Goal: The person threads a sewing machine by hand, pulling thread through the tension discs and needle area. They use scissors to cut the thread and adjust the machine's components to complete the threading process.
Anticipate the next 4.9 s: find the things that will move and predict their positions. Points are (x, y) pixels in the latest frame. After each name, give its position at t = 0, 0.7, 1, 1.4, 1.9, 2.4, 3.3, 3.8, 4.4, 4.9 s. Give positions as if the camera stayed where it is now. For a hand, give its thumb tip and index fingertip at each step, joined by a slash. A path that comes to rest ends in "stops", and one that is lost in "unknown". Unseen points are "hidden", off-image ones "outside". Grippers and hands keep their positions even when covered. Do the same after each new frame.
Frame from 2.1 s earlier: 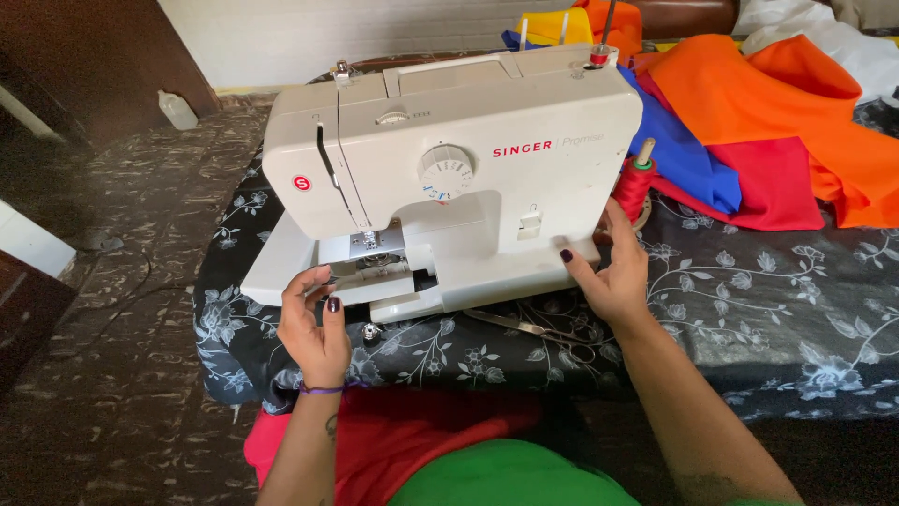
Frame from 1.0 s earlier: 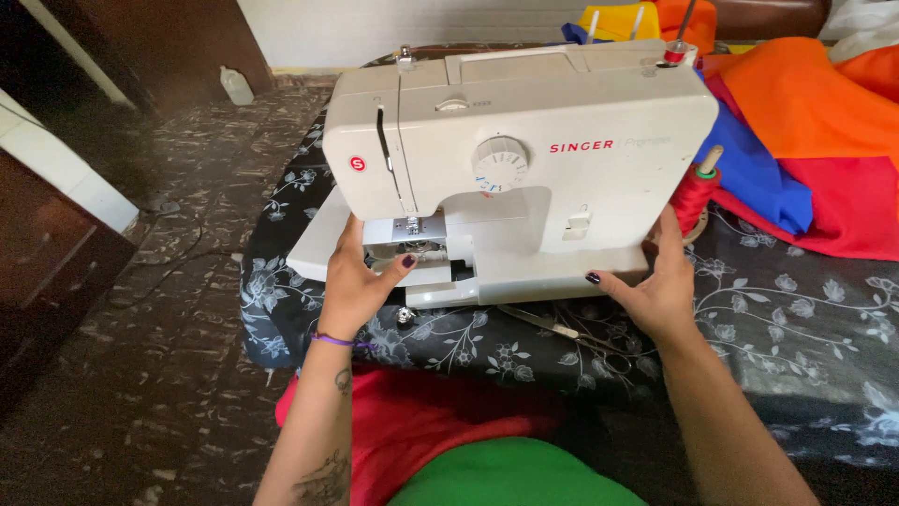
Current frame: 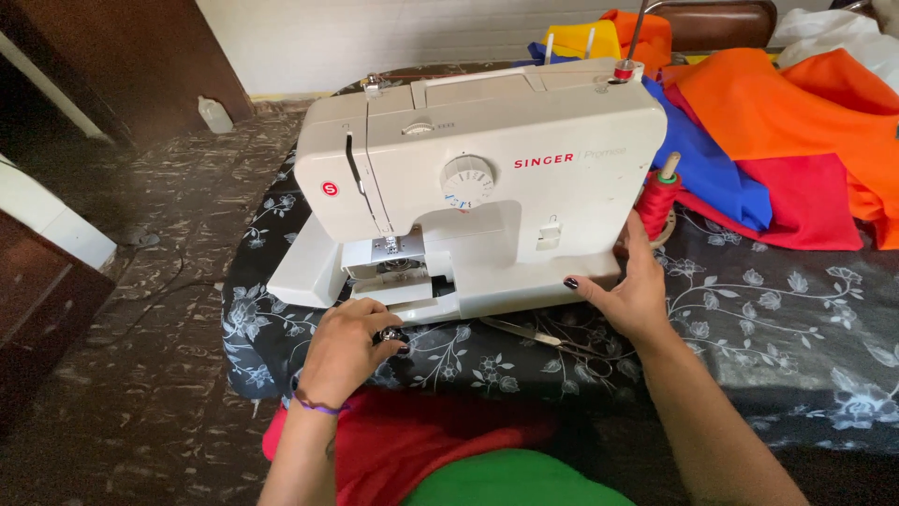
metal bobbin case: (389, 335) (385, 335) (383, 329) (393, 331) (405, 333) (416, 335) stops
small bobbin of red thread: (622, 72) (622, 72) (622, 72) (622, 72) (604, 71) (599, 74) (352, 345) hidden hidden hidden
left hand: (398, 345)/(400, 328) (392, 344)/(400, 330) (401, 327)/(404, 317) (419, 341)/(417, 335) (421, 350)/(420, 339) (427, 348)/(415, 335) (348, 324)/(381, 287) (352, 310)/(381, 323) (369, 339)/(393, 337) (382, 378)/(407, 376)
right hand: (563, 276)/(628, 200) (562, 277)/(632, 202) (598, 252)/(655, 199) (638, 76)/(641, 51) (611, 78)/(597, 67) (611, 79)/(596, 70) (344, 340)/(352, 328) (371, 378)/(352, 285) (398, 325)/(381, 320) (396, 351)/(431, 342)

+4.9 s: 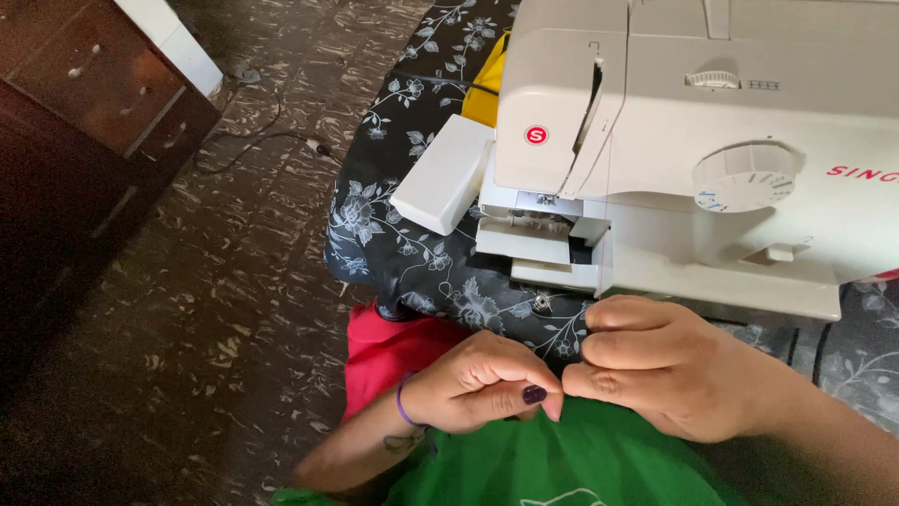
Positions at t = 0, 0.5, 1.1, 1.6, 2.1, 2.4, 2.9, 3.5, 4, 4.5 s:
metal bobbin case: (541, 302) (541, 302) hidden hidden hidden (545, 304) (558, 310) (563, 308) (559, 304) (552, 298)
small bobbin of red thread: hidden hidden hidden hidden hidden (610, 303) (629, 302) (572, 308) hidden hidden
strand of red thread: (601, 274) (592, 298) hidden hidden hidden hidden hidden hidden hidden (589, 292)
left hand: (539, 394)/(565, 398) (538, 441)/(563, 449) (493, 277)/(510, 272) (532, 270)/(549, 278) (553, 270)/(572, 269) (537, 313)/(538, 299) (556, 320)/(563, 299) (569, 331)/(564, 295) (567, 326)/(552, 293) (559, 318)/(544, 286)
right hand: (577, 386)/(620, 387) (591, 426)/(577, 424) (602, 363)/(584, 323) (524, 310)/(538, 280) (548, 304)/(547, 295) (629, 307)/(631, 294) (649, 309)/(650, 296) (597, 321)/(585, 311) (598, 299)/(587, 299) (621, 294)/(614, 290)

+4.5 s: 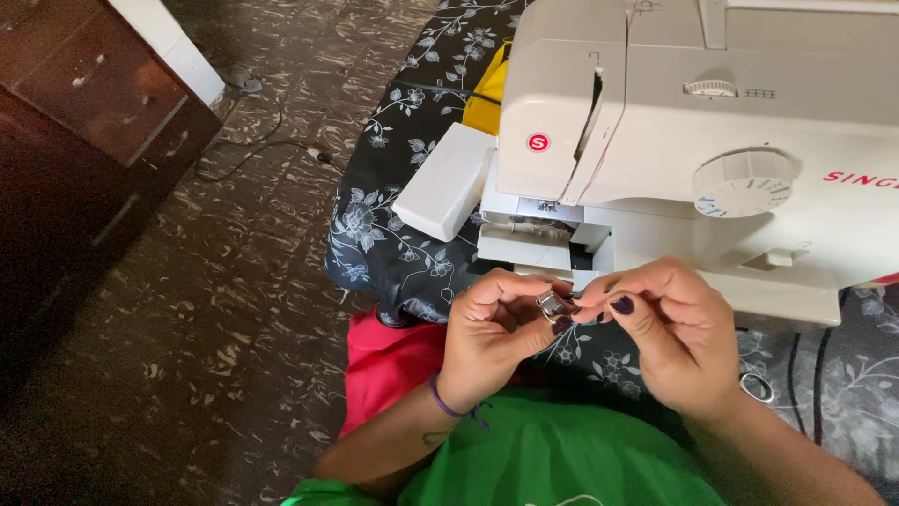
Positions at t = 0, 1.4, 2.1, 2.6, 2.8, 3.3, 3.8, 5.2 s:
metal bobbin case: (553, 305) (553, 320) (561, 336) (556, 318) (543, 305) (557, 300) (562, 294) (540, 231)
strand of red thread: (590, 299) (609, 354) hidden hidden hidden hidden hidden hidden
left hand: (560, 325)/(546, 294) (553, 347)/(543, 310) (562, 345)/(546, 339) (564, 324)/(543, 323) (554, 319)/(519, 296) (575, 320)/(541, 292) (575, 300)/(557, 291) (545, 231)/(536, 233)
right hand: (623, 300)/(615, 297) (666, 382)/(654, 374) (688, 337)/(684, 346) outside (561, 496)/(559, 478) (572, 305)/(559, 298) (584, 301)/(572, 287) (595, 288)/(595, 277)

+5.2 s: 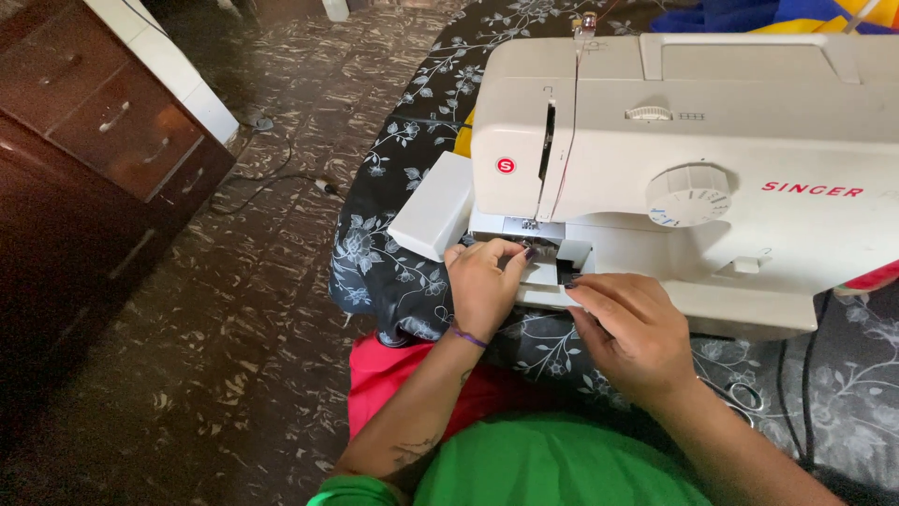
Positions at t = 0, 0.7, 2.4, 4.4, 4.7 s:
strand of red thread: hidden hidden (546, 269) (508, 291) (506, 323)
left hand: (528, 253)/(520, 254) (518, 243)/(516, 265) (521, 286)/(545, 276) (474, 314)/(507, 300) (470, 351)/(499, 340)
right hand: (568, 303)/(566, 293) (637, 316)/(640, 311) unknown

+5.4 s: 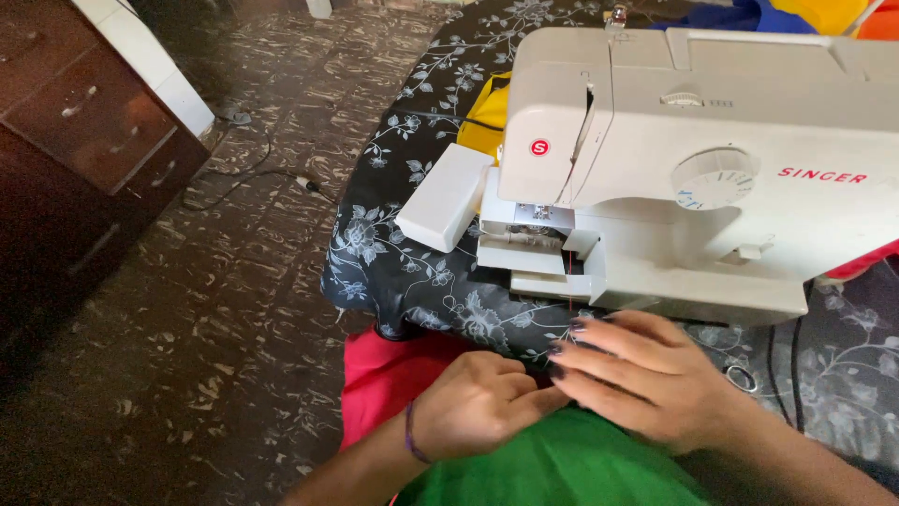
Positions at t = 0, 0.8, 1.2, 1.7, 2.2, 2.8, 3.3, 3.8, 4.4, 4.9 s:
silver scissors: (730, 375) (730, 375) (730, 375) (730, 375) (730, 375) (702, 356) (700, 365) (687, 411) (663, 424) (677, 387)
strand of red thread: (570, 302) (541, 307) (544, 311) (585, 310) (595, 321) (597, 332) (592, 340) (592, 354) (580, 367) (575, 319)
left hand: (543, 391)/(560, 389) (495, 306)/(504, 301) (502, 311)/(510, 306) (577, 341)/(592, 333) (592, 352)/(596, 335) (590, 360)/(594, 333) (581, 373)/(590, 325) (568, 395)/(592, 325) (568, 408)/(598, 343) (579, 411)/(592, 339)
right hand: (597, 383)/(578, 367) (585, 331)/(577, 322) (584, 336)/(576, 325) (575, 366)/(566, 357) (696, 376)/(677, 350) (728, 390)/(721, 347) (747, 392)/(730, 379) (734, 456)/(706, 411) (715, 466)/(689, 424) (731, 432)/(713, 400)

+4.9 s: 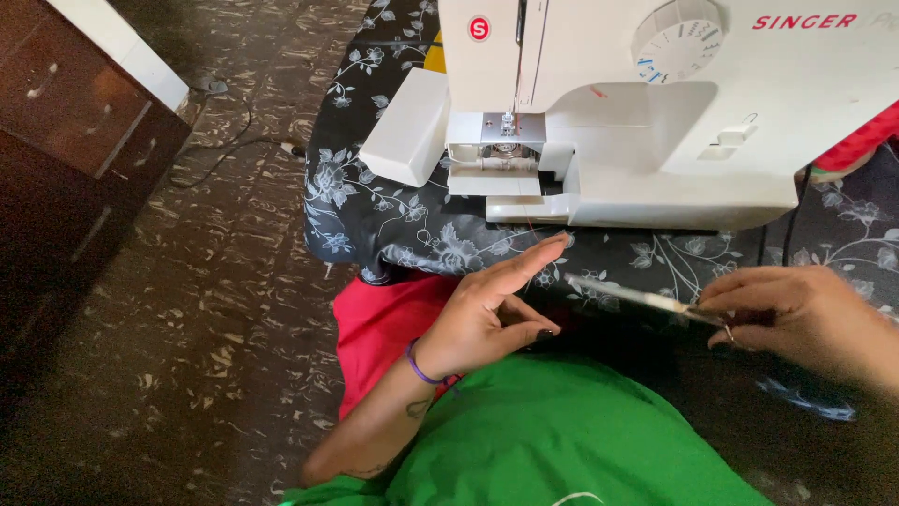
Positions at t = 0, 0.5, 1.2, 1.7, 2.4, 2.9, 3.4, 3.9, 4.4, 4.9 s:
silver scissors: (664, 304) (663, 262) (678, 270) (687, 275) stops
strand of red thread: (542, 232) (555, 233) (529, 221) (542, 161) (517, 136) hidden hidden hidden hidden hidden
left hand: (552, 327)/(559, 249) (556, 326)/(577, 260) (498, 279)/(531, 239) (461, 189)/(463, 172) (459, 199)/(467, 182) (457, 194)/(464, 182) (455, 193)/(462, 182) (456, 192)/(461, 180) (441, 121)/(448, 116) (496, 88)/(491, 89)
right hand: (721, 342)/(702, 313) (709, 286)/(689, 278) (536, 238)/(526, 223) (555, 159)/(545, 161) (539, 133)/(531, 142) (524, 131)/(532, 131) (536, 136)/(543, 133) (539, 136)/(544, 149) (536, 133)/(542, 151) (532, 119)/(532, 140)

